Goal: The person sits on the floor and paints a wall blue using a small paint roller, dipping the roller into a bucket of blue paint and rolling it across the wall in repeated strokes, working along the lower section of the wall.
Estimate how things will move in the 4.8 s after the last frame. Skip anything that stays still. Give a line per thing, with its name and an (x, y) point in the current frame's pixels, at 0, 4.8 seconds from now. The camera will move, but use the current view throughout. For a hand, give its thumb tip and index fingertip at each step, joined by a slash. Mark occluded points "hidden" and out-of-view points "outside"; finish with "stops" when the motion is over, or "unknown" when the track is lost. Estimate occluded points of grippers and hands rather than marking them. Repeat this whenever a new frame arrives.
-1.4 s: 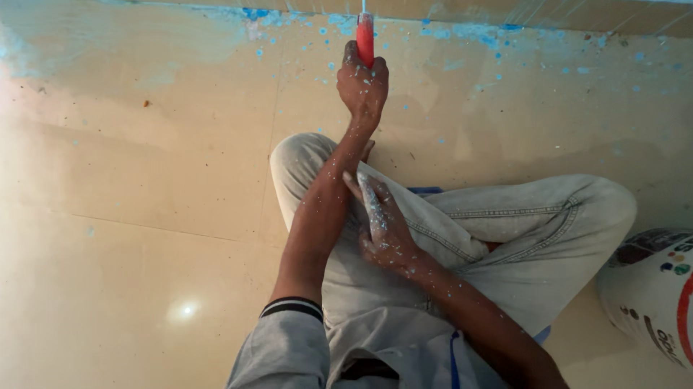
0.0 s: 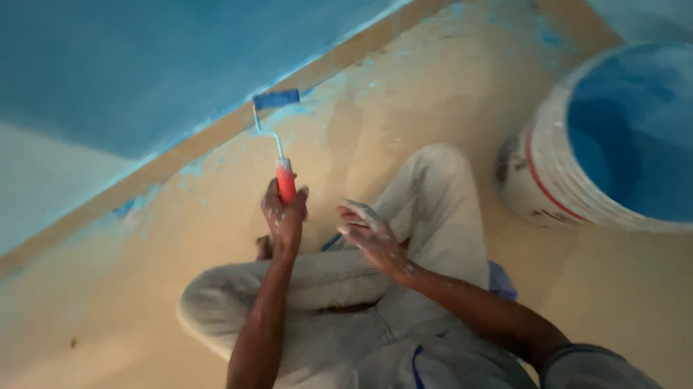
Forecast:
small paint roller with red handle: (283, 161) outside
right hand: (343, 231)/(343, 204) outside

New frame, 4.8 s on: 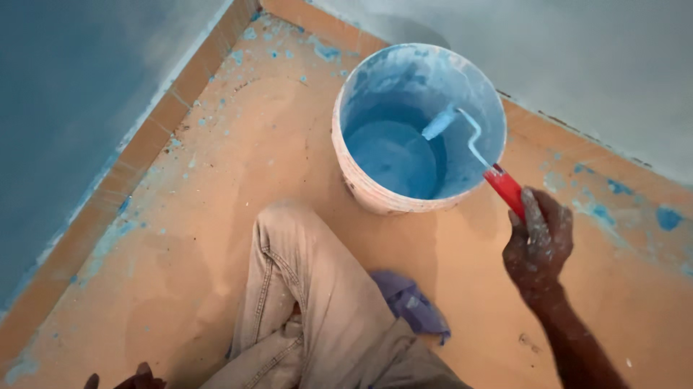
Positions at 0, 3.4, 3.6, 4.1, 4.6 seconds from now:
small paint roller with red handle: (493, 173) (432, 142) (302, 162) (110, 288) (108, 280)
right hand: (511, 207)/(523, 189) (405, 168)/(425, 120) (331, 206)/(308, 164) (166, 296)/(141, 291) (161, 288)/(150, 281)

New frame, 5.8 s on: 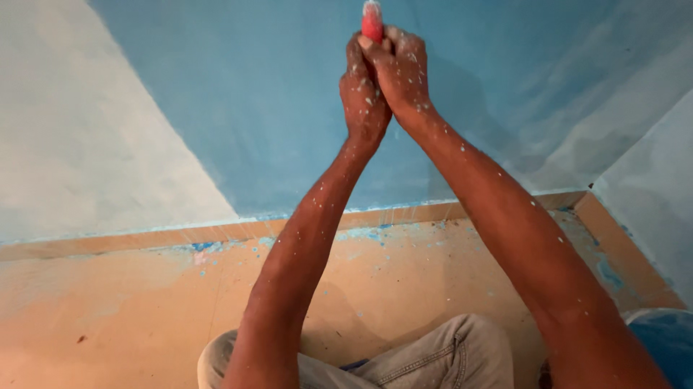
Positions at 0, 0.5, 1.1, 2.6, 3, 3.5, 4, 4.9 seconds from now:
small paint roller with red handle: (371, 6) (365, 52) (364, 138) (310, 137) (359, 7) (369, 129) (378, 71) (333, 168)
left hand: (376, 55)/(371, 32) (362, 85)/(368, 72) (367, 164)/(362, 149) (311, 159)/(306, 145) (357, 52)/(351, 28) (375, 157)/(365, 141) (383, 105)/(371, 84) (335, 188)/(327, 170)
right hand: (366, 42)/(373, 57) (363, 79)/(364, 88) (361, 157)/(361, 154) (303, 152)/(302, 156) (348, 34)/(351, 50) (365, 150)/(365, 153) (369, 93)/(371, 99) (328, 180)/(326, 180)

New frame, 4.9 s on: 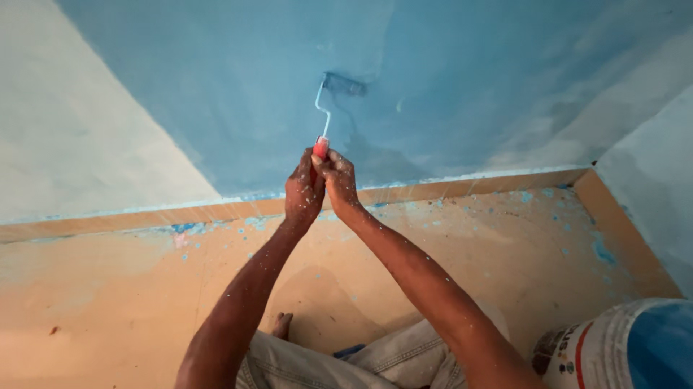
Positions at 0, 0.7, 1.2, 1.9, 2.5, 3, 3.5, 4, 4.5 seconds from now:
small paint roller with red handle: (323, 139) (358, 120) (368, 105) (351, 144) outside (367, 135) (427, 28) (338, 24) (316, 78)
left hand: (326, 163)/(316, 142) (359, 149)/(346, 124) (371, 135)/(358, 109) (353, 167)/(344, 147) (442, 42)/(438, 14) (371, 159)/(364, 141) (427, 64)/(416, 43) (337, 63)/(328, 45) (318, 109)/(305, 86)
right hand: (317, 153)/(315, 153) (349, 138)/(348, 139) (360, 124)/(359, 127) (343, 158)/(343, 157) (438, 24)/(432, 32) (359, 152)/(359, 156) (416, 55)/(412, 60) (325, 45)/(321, 65) (304, 100)/(304, 106)

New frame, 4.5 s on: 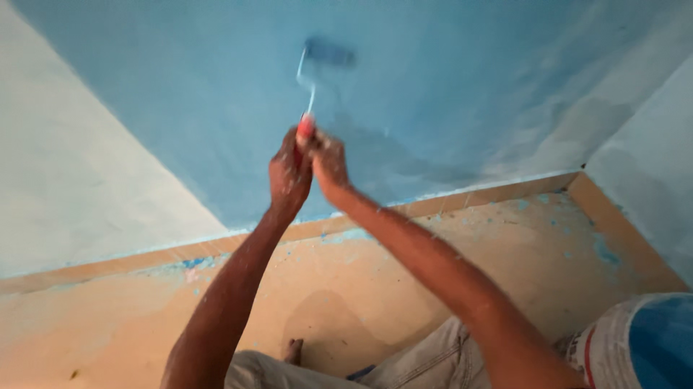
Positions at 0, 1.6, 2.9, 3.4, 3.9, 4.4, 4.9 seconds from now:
small paint roller with red handle: (309, 116) hidden (408, 10) (419, 95) (418, 22) (405, 95) (376, 157)
left hand: (312, 143)/(299, 123) (317, 5)/(310, 2) (436, 30)/(413, 8) (436, 122)/(420, 104) (429, 46)/(422, 32) (410, 120)/(397, 104) (422, 102)/(409, 78)
right hand: (299, 136)/(300, 141) outside/(308, 15) (405, 19)/(420, 32) (419, 115)/(421, 118) (405, 48)/(421, 49) (400, 114)/(398, 107) (410, 85)/(410, 94)

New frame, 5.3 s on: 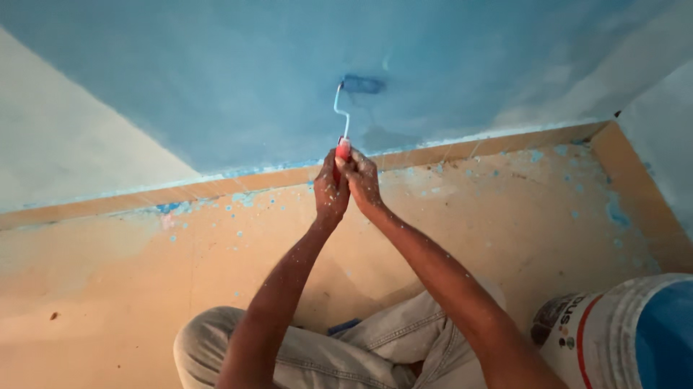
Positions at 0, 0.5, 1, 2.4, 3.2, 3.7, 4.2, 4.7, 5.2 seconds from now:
small paint roller with red handle: (344, 140) (384, 23) (314, 157) (309, 36) (241, 4) (310, 153) outside (293, 101) hidden
left hand: (347, 159)/(339, 141) (375, 70)/(365, 41) (317, 176)/(309, 159) (324, 78)/(324, 65) (282, 59)/(274, 42) (318, 168)/(316, 157) outside (297, 125)/(300, 114) outside
right hand: (337, 154)/(338, 142) (366, 58)/(364, 55) (303, 167)/(304, 161) (310, 71)/(323, 72) (256, 50)/(269, 45) (307, 166)/(312, 160) outside (290, 121)/(296, 115) outside

